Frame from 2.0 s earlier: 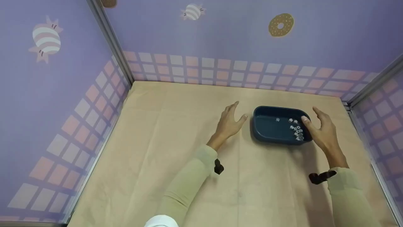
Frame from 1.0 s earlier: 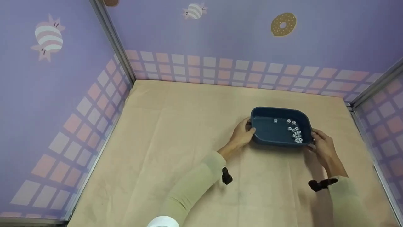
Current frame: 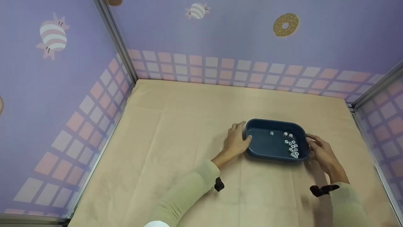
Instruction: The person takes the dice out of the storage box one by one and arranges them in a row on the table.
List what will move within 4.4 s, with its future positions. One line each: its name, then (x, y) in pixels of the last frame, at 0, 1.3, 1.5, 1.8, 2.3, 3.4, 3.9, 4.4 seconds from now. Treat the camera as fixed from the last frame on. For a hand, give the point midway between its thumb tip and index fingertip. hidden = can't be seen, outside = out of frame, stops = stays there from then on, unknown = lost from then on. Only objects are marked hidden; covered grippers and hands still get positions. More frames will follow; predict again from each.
small white die: (271, 133) (271, 133) (271, 133) (273, 130) hidden (237, 136) stops
left hand: (246, 126) (273, 127) (273, 129) (271, 132) (275, 126) (236, 134) (247, 120) (277, 128)

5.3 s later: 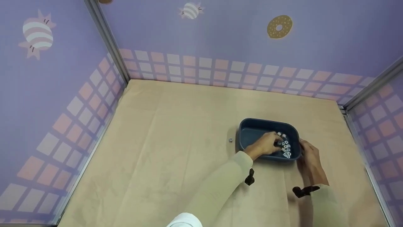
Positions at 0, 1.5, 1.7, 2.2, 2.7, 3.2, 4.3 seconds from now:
small white die: (279, 143) hidden hidden (228, 138) stops
left hand: (279, 143) (249, 128) (238, 128) (227, 136) (229, 137) stops

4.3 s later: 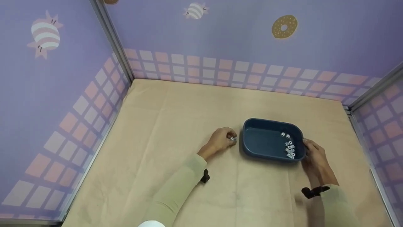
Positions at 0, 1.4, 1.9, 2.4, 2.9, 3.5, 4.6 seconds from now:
small white die: hidden hidden hidden hidden (283, 148) (287, 135) (229, 135)
left hand: (235, 136) (278, 134) (288, 141) (287, 145) (282, 146) (287, 136) (228, 132)

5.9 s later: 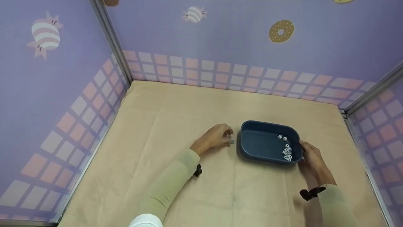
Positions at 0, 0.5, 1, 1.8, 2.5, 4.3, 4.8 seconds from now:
small white die: hidden hidden hidden (284, 152) (284, 147) (224, 140) hidden
left hand: (230, 134) (264, 134) (281, 147) (284, 150) (282, 146) (225, 139) (233, 130)

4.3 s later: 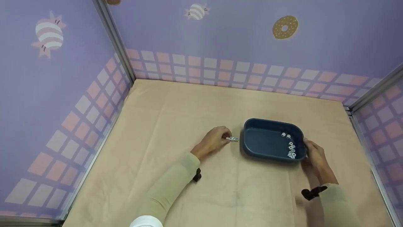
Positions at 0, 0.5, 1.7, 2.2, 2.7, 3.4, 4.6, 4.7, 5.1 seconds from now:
small white die: hidden hidden hidden (290, 155) (288, 155) hidden (225, 138) stops
left hand: (228, 136) (236, 128) (287, 150) (288, 154) (285, 154) (271, 132) (225, 137) stops

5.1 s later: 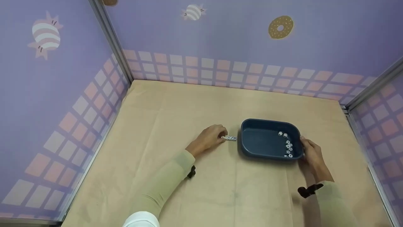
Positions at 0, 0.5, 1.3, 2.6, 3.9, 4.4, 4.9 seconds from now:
small white die: hidden hidden hidden (289, 155) (266, 132) (227, 129) (220, 136)
left hand: (224, 135) (258, 130) (285, 150) (286, 151) (266, 130) (227, 127) (220, 135)

